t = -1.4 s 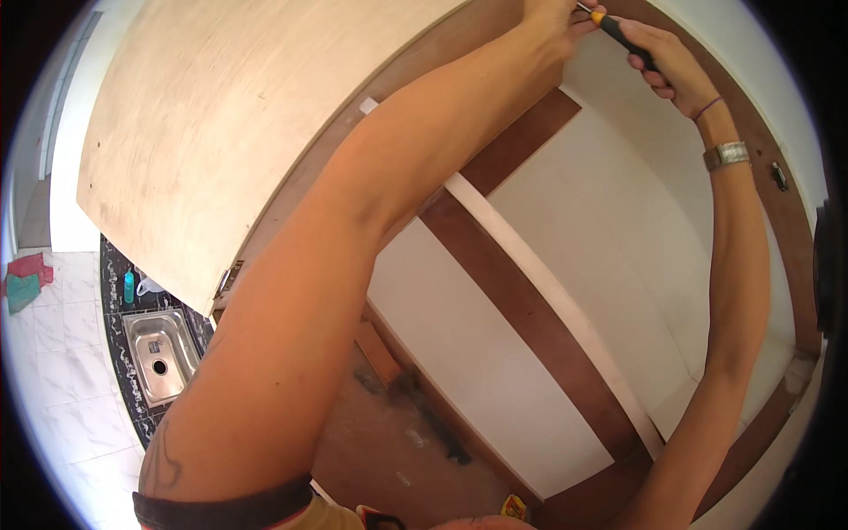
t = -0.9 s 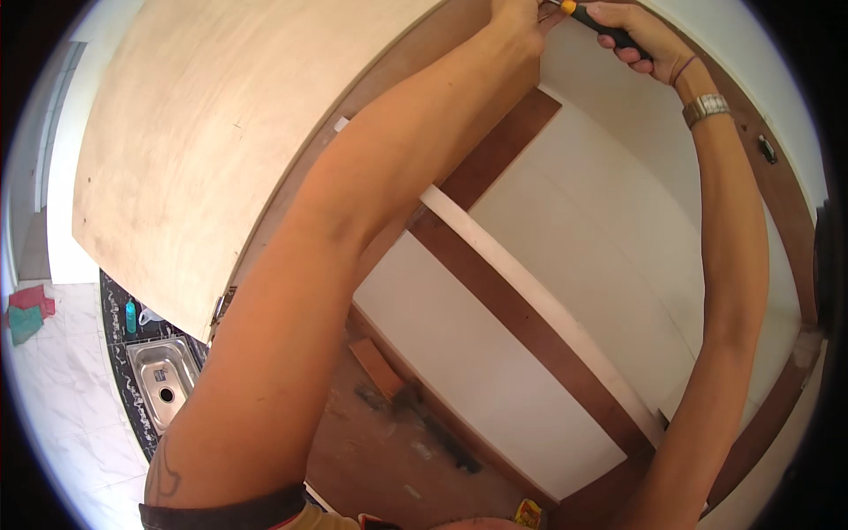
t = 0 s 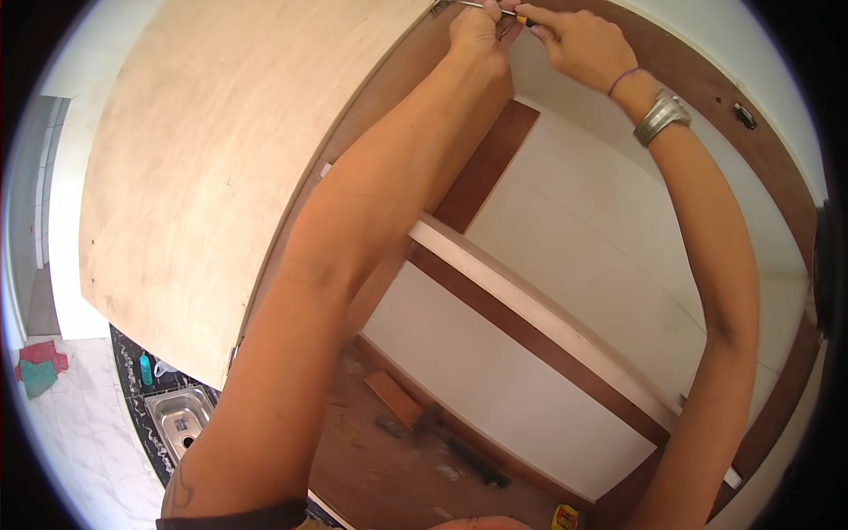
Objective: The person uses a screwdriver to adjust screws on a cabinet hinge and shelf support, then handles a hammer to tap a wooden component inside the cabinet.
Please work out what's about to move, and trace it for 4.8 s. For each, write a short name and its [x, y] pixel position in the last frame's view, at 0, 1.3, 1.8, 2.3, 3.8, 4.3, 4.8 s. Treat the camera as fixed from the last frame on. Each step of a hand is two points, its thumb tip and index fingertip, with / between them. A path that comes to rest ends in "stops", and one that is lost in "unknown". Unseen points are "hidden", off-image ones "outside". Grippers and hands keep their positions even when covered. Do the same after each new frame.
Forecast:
left hand: outside outside outside outside outside [302, 214]/[336, 202] unknown
right hand: [539, 31]/[528, 18] [525, 5]/[526, 28] [527, 17]/[529, 33] [530, 9]/[534, 9] [520, 18]/[525, 19] unknown

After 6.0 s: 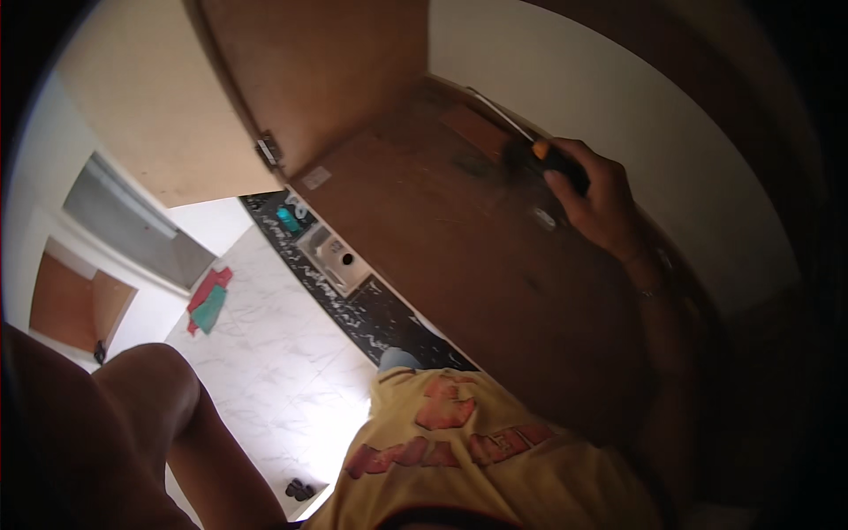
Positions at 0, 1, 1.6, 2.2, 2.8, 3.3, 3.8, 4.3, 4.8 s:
screwdriver with black and yellow handle: [538, 147] [602, 224] [607, 230] [602, 230] [601, 228] [601, 229] [602, 229] [600, 227] [600, 236]
right hand: [554, 172]/[551, 143] [591, 246]/[607, 236] [590, 246]/[604, 239] [586, 247]/[600, 243] [586, 246]/[599, 242] [585, 245]/[602, 233] [584, 247]/[606, 236] [583, 246]/[602, 234] [586, 252]/[604, 240]

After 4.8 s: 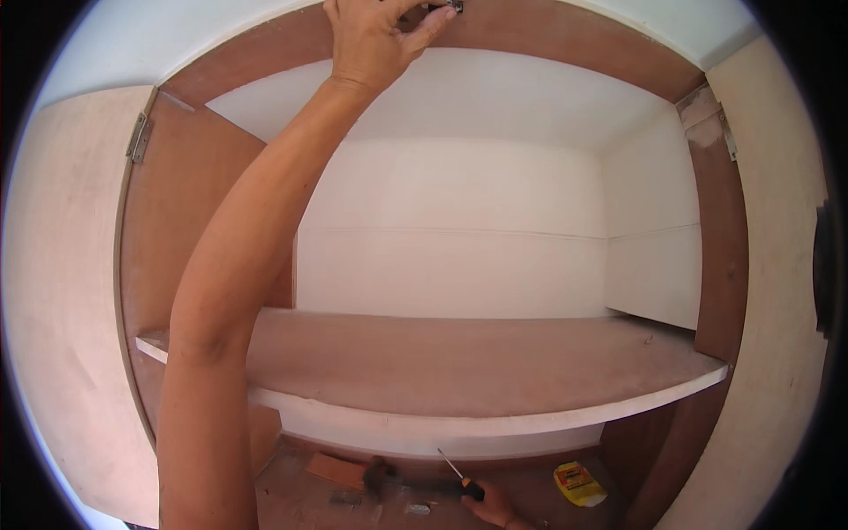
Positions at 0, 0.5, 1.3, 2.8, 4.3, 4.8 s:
screwdriver with black and yellow handle: [464, 480] [480, 465] [465, 470] [476, 448] stops
left hand: [444, 15]/[434, 2] [198, 468]/[189, 430] [389, 508]/[392, 502] [332, 468]/[339, 455] [359, 496]/[362, 490] [423, 502]/[424, 485]
right hand: [461, 495]/[469, 480] [475, 478]/[479, 477] [466, 479]/[471, 479] [479, 468]/[482, 451] stops

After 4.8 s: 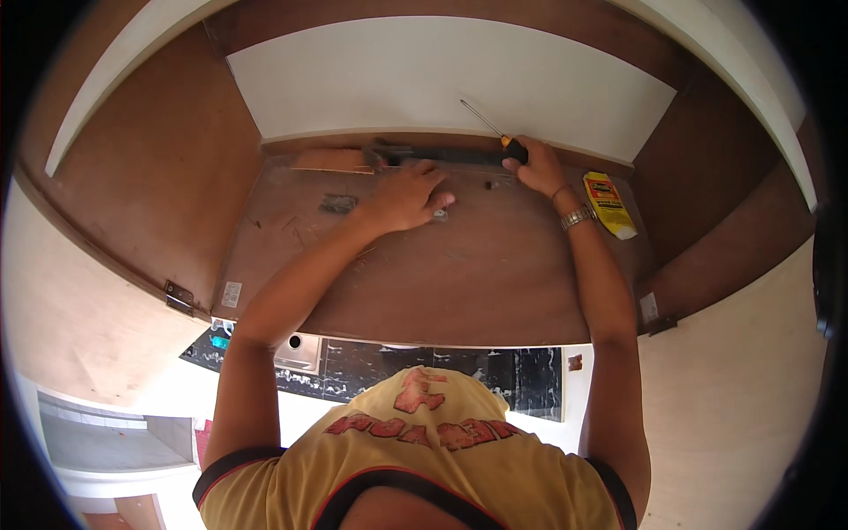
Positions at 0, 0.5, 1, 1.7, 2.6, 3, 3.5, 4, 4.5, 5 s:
screwdriver with black and yellow handle: [504, 138] [489, 145] [503, 138] [506, 144] [492, 139] [426, 154] [407, 152] [476, 202] hidden hidden
long thin wooden stick: hidden [467, 198] [461, 178] [402, 147] [398, 164] [373, 156] [363, 153] [382, 163] [400, 173] [400, 173]
small metal screw: hidden hidden hidden hidden hidden [317, 122] [285, 117] [234, 111] hidden hidden
left hand: [446, 198]/[446, 176] [403, 194]/[410, 187] [405, 173]/[417, 168] [366, 186]/[367, 180] [344, 156]/[351, 147] [298, 134]/[313, 115] [247, 116]/[281, 108] [142, 122]/[236, 93] unknown
right hand: [506, 164]/[509, 143] [494, 168]/[500, 146] [506, 162]/[509, 141] [502, 168]/[508, 150] [493, 162]/[499, 140] [446, 181]/[438, 145] [432, 180]/[421, 134] [501, 252]/[491, 169] unknown

